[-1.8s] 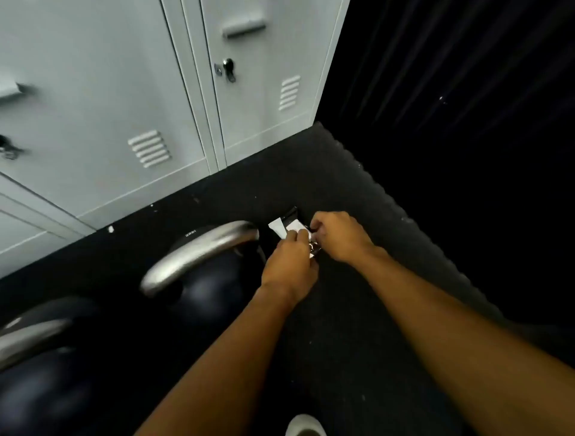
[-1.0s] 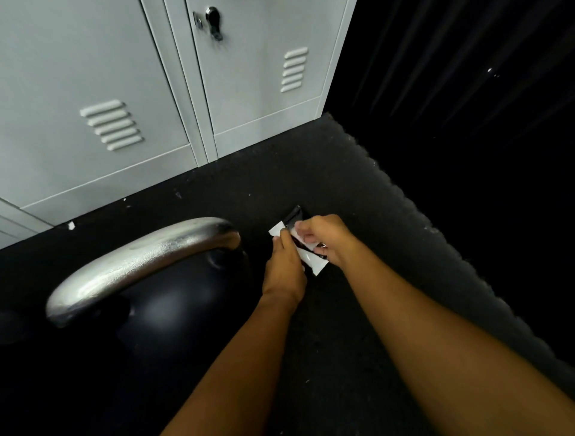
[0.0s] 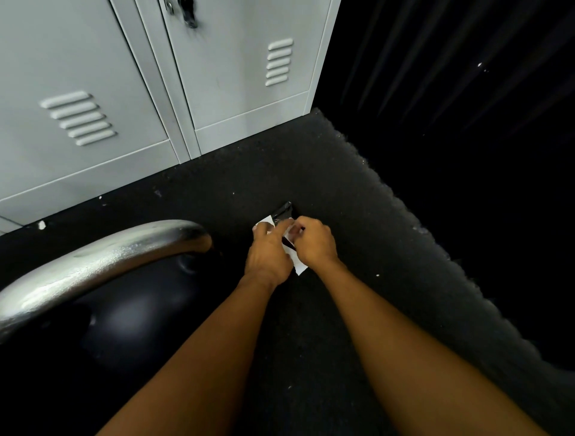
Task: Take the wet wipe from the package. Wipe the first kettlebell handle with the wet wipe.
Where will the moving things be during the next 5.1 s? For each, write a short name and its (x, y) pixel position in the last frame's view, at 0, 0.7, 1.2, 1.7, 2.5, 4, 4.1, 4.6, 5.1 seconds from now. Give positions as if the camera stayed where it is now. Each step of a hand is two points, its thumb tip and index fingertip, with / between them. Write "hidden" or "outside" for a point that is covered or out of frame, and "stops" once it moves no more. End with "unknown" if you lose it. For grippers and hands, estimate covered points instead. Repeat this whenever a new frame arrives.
white wet wipe: (291, 232) (302, 248) (340, 275) (334, 259) hidden hidden outside (247, 219) (171, 238)
black and white wet wipe package: (284, 234) (288, 237) (293, 238) (285, 264) stops
left hand: (285, 257)/(289, 217) (281, 261)/(293, 223) (281, 271)/(298, 231) (339, 178)/(352, 181) unknown
right hand: (296, 233)/(291, 232) (316, 258)/(311, 262) (373, 293)/(366, 298) (366, 199)/(361, 201) unknown

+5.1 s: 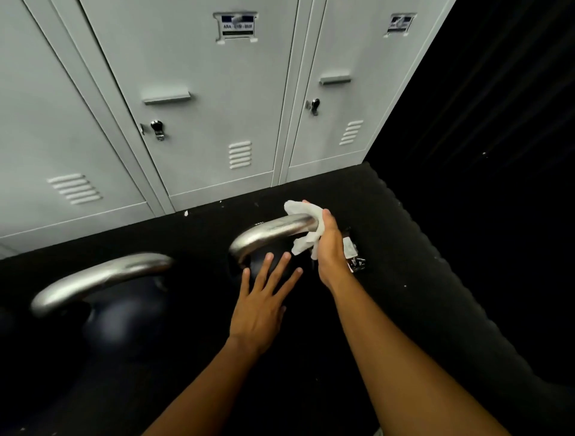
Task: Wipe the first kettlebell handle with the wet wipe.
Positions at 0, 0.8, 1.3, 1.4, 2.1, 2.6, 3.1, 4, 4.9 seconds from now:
white wet wipe: (308, 223) (313, 242) (309, 236) (306, 234) (294, 227) (299, 236) (299, 236) (308, 242) (285, 213)
right hand: (323, 216)/(304, 209) (322, 217)/(310, 229) (320, 213)/(306, 225) (311, 210)/(296, 221) (298, 219)/(280, 208) (301, 213)/(282, 211) (301, 208)/(285, 210) (313, 231)/(310, 207) (271, 230)/(260, 219)

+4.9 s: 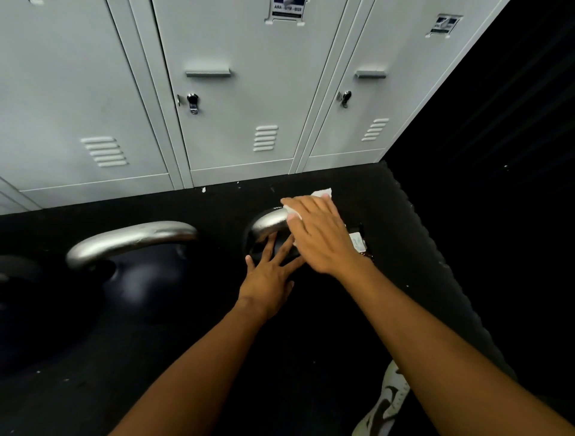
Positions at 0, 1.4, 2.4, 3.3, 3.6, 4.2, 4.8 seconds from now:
white wet wipe: (310, 200) (316, 221) (328, 225) (327, 226) (327, 227) (330, 231) (328, 226)
right hand: (296, 214)/(284, 203) (322, 199)/(307, 205) (337, 202)/(317, 201) (336, 201)/(320, 197) (336, 214)/(325, 192) (345, 212)/(328, 202) (333, 198)/(324, 204)

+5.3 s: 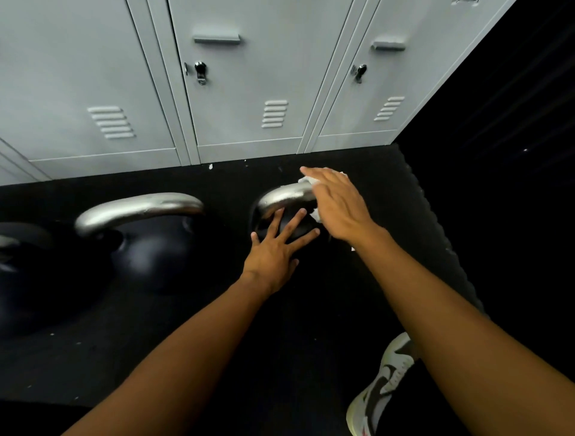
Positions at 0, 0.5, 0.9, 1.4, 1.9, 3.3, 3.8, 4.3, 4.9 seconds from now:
white wet wipe: (312, 187) (315, 188) (316, 193) (313, 187) (315, 187) (290, 194) (284, 195) stops
right hand: (316, 185)/(302, 168) (323, 189)/(312, 169) (327, 203)/(313, 173) (322, 209)/(307, 176) (323, 216)/(307, 179) (295, 209)/(290, 180) (291, 208)/(281, 183) (285, 212)/(285, 184) (293, 217)/(286, 184)

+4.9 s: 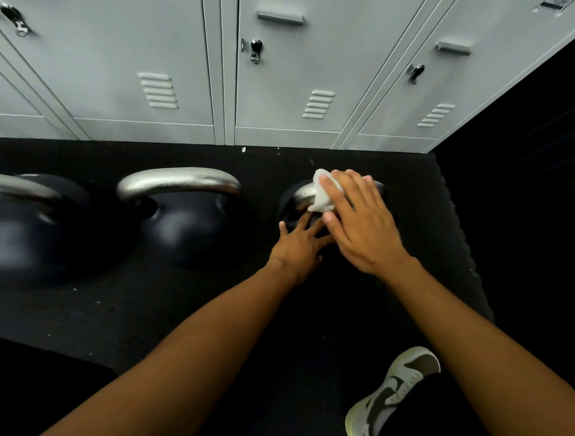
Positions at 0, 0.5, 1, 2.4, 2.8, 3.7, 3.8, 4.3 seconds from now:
white wet wipe: (323, 191) (316, 191) (309, 191) (317, 185) (308, 191) (318, 179) (342, 179) (371, 228)
right hand: (329, 213)/(327, 177) (329, 206)/(320, 178) (320, 212)/(307, 180) (310, 172)/(322, 183) (314, 182)/(322, 182) (325, 200)/(316, 173) (342, 194)/(338, 169) (383, 221)/(376, 209)

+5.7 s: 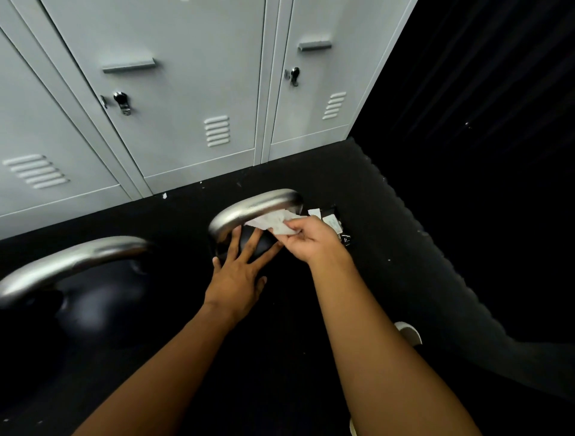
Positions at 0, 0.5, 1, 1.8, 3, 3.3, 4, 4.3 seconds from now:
white wet wipe: (274, 221) (287, 217) (298, 213) (292, 217) (276, 218) (261, 225) (244, 231) (248, 225)
left hand: (265, 276)/(278, 239) (264, 276)/(279, 238) (265, 276)/(280, 239) (268, 276)/(280, 238) (271, 275)/(269, 236) (270, 276)/(269, 242) (265, 276)/(259, 238) (265, 275)/(259, 238)

